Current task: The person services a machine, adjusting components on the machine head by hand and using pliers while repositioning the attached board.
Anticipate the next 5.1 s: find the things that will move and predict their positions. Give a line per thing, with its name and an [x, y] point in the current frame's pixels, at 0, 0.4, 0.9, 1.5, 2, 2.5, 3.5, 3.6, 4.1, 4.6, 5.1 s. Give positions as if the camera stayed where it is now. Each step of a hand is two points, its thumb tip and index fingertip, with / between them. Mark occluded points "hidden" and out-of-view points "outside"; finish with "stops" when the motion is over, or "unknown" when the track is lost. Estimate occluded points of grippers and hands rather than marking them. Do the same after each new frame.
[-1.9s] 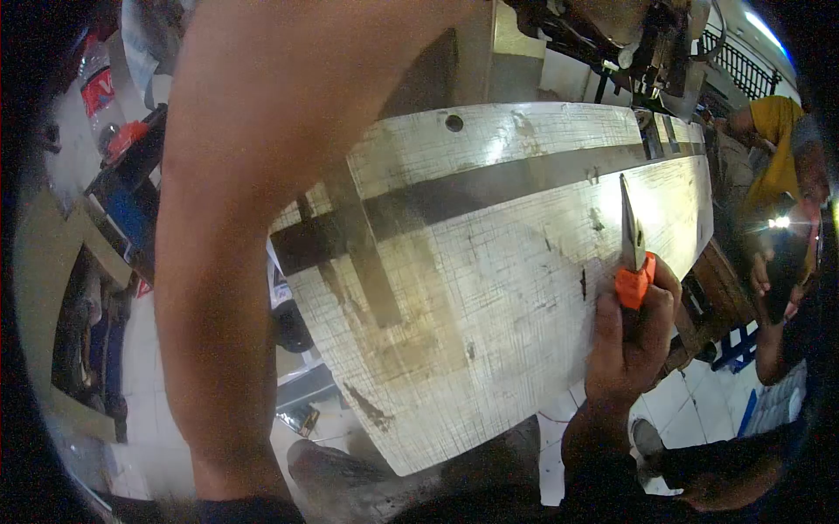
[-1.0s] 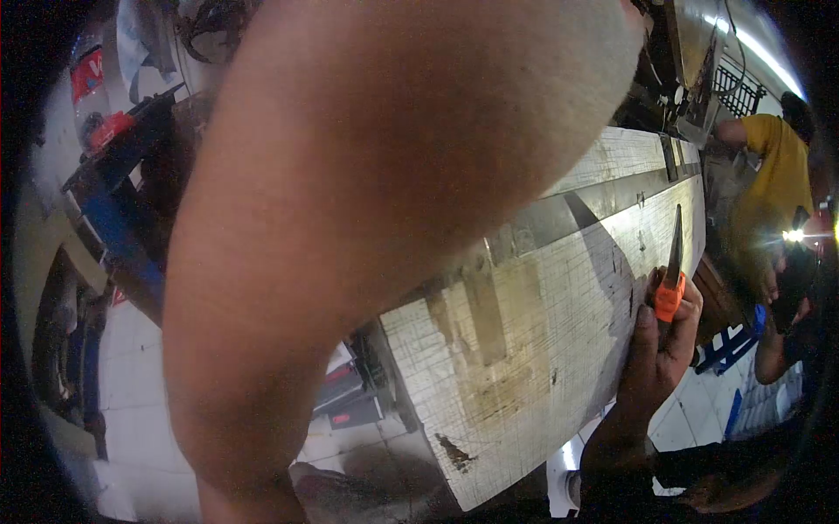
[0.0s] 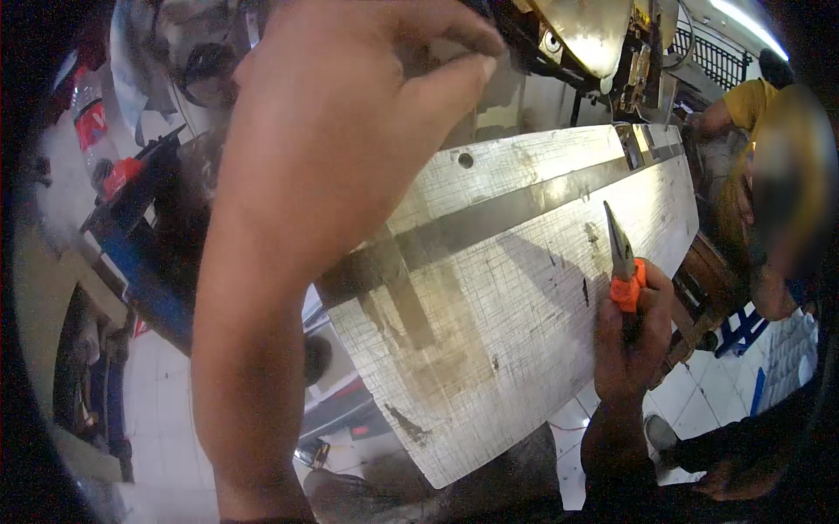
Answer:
orange-handled needle-nose pliers: [625, 278] [628, 279] [632, 278] [641, 277] [642, 266] [639, 265] [636, 265] [636, 264] [599, 421] [593, 432] [551, 468]
left hand: [472, 53]/[444, 46] [462, 50]/[429, 40] [467, 0]/[447, 16] [367, 85]/[363, 72] [324, 116]/[327, 94] [358, 131]/[357, 103] [364, 108]/[357, 80] [384, 76]/[374, 53] [457, 28]/outside [468, 32]/[421, 27] [440, 11]/[413, 9]
right hand: [600, 301]/[619, 284] [603, 300]/[618, 278] [606, 304]/[618, 290] [616, 297]/[628, 283] [618, 284]/[627, 265] [616, 282]/[626, 263] [613, 281]/[623, 261] [615, 282]/[627, 263] [590, 430]/[594, 422] [584, 454]/[585, 438] [543, 483]/[544, 475]

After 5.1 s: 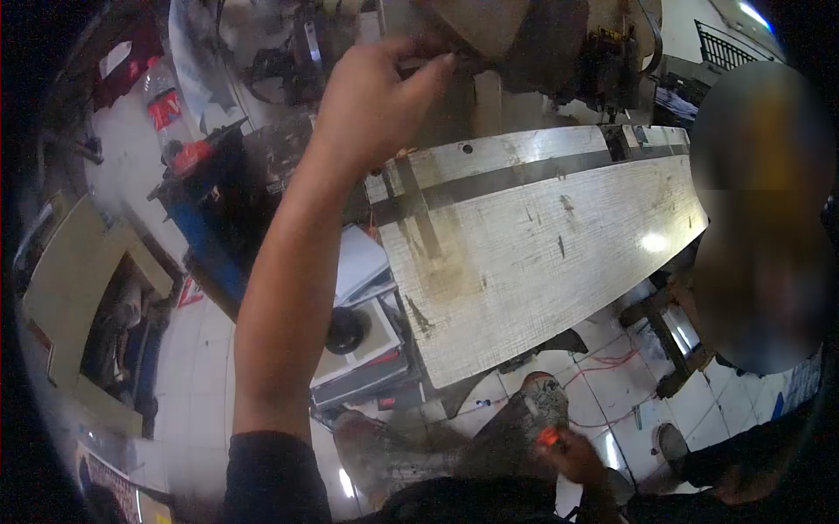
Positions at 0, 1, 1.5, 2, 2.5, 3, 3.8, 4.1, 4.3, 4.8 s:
orange-handled needle-nose pliers: [549, 436] [545, 133] [529, 147] [548, 158] [541, 119] [546, 111] [536, 119] [586, 195] [541, 431] [526, 445]
left hand: [449, 65]/[436, 59] [465, 66]/[449, 62] [463, 72]/[447, 68] [475, 74]/[459, 67] [468, 76]/[451, 69] [478, 86]/[463, 77] [476, 80]/[451, 70] [470, 81]/[452, 71] [462, 67]/[444, 58] [394, 53]/[393, 38]
right hand: [540, 448]/[543, 443] [546, 147]/[541, 174] [531, 165]/[536, 191] [542, 186]/[541, 197] [540, 139]/[536, 158] [545, 144]/[571, 158] [516, 144]/[538, 170] [557, 212]/[596, 208] [525, 455]/[545, 438] [499, 455]/[509, 448]

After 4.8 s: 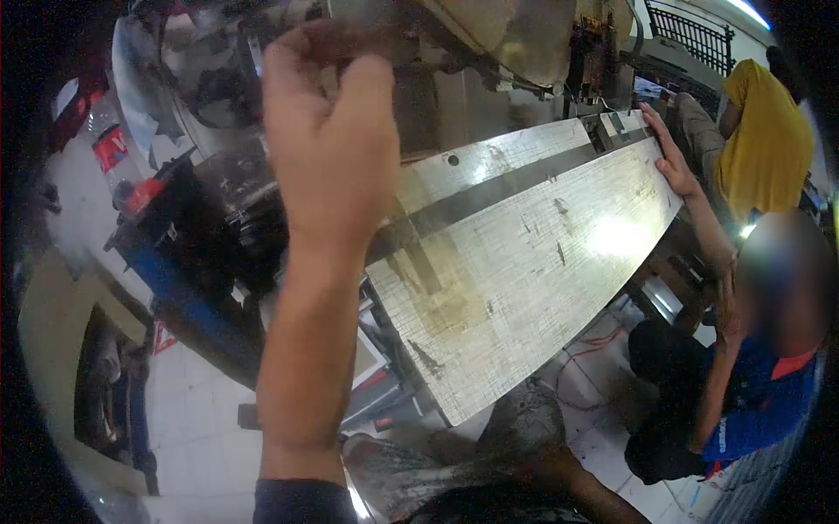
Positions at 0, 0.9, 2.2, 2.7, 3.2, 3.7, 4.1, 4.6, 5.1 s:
orange-handled needle-nose pliers: [549, 458] [531, 486] stops
left hand: [363, 47]/[359, 30] [408, 49]/[416, 41] [386, 39]/[371, 26] outside outside outside/[381, 4] outside/[408, 10] outside/[416, 18] outside/[439, 30]
right hand: [514, 460]/[521, 451] [564, 103]/[575, 93] [558, 434]/[536, 431] [506, 429]/[502, 399] [519, 440]/[520, 403] stops

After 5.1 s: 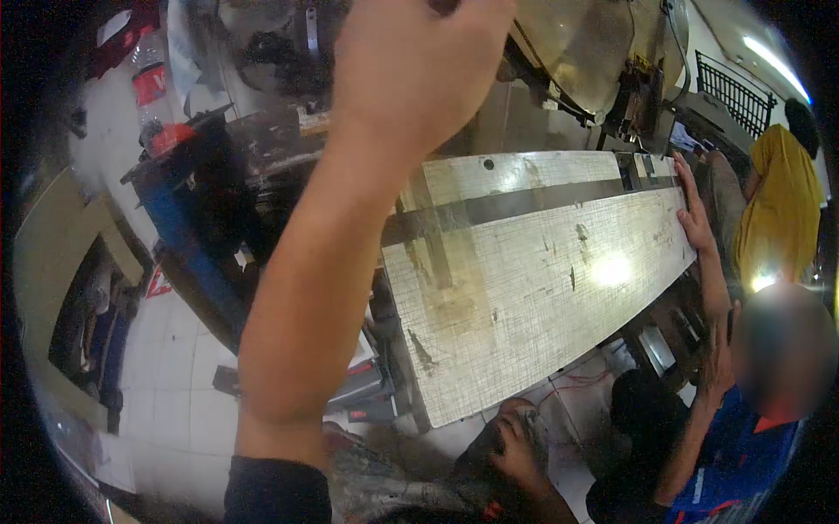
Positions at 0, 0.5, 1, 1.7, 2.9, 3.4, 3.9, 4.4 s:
left hand: outside/[504, 35] outside/[475, 45] outside/[466, 14] outside/[492, 9] [529, 116]/[496, 104] [578, 174]/[574, 155] [528, 146]/[544, 129] [561, 141]/[557, 120]
right hand: [488, 453]/[500, 421] [485, 451]/[496, 417] [488, 452]/[499, 419] [485, 453]/[496, 420] [545, 174]/[549, 143] [576, 164]/[575, 147] [588, 147]/[588, 144] [609, 124]/[612, 125]

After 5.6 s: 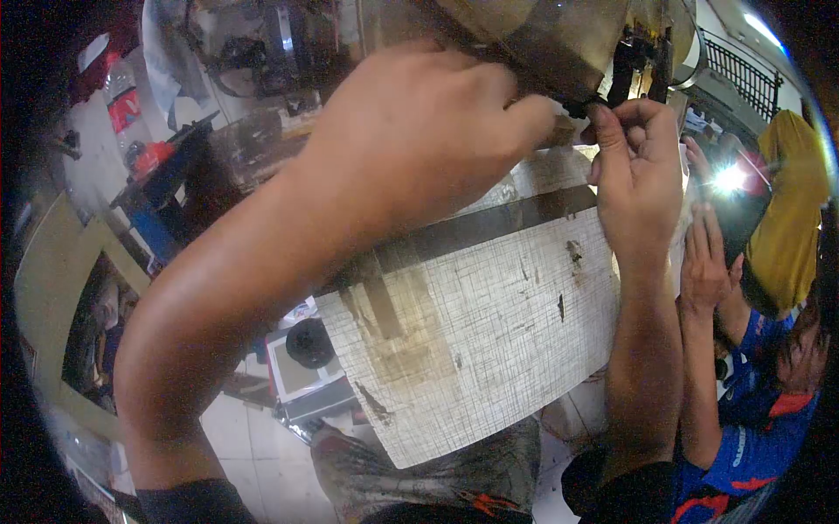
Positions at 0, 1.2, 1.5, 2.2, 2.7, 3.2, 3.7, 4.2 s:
left hand: [498, 137]/[516, 118] [497, 145]/[538, 112] [502, 146]/[539, 116] [510, 141]/[561, 118] [506, 150]/[554, 116] [454, 148]/[500, 113] [512, 141]/[516, 127] [532, 146]/[539, 122]

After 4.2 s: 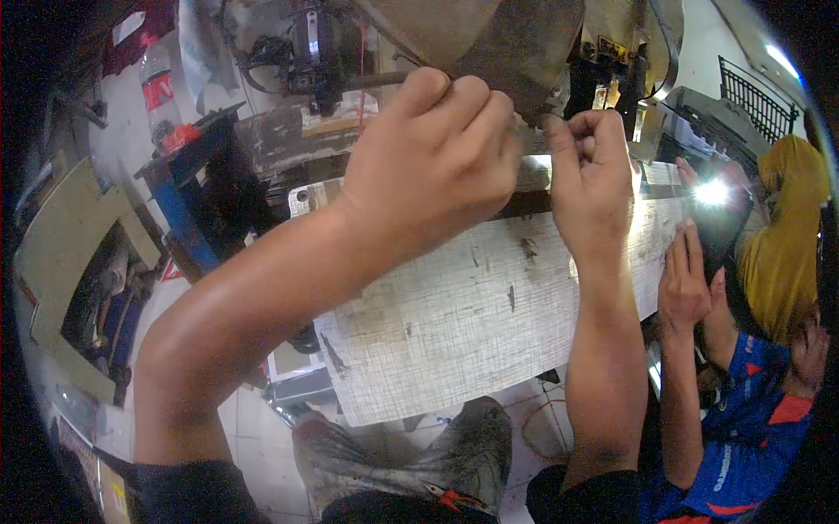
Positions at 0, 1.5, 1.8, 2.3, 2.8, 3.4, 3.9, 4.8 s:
left hand: [485, 150]/[492, 131] [484, 142]/[492, 135] [482, 148]/[486, 136] [520, 161]/[509, 176] [506, 118]/[504, 118] [505, 125]/[498, 141] [505, 122]/[500, 141] [516, 149]/[521, 158]
right hand: [550, 122]/[569, 130] [551, 135]/[574, 118] [555, 152]/[570, 135] [559, 147]/[572, 144] [557, 150]/[568, 146] [538, 123]/[559, 118] [561, 124]/[581, 109] [547, 121]/[611, 95]

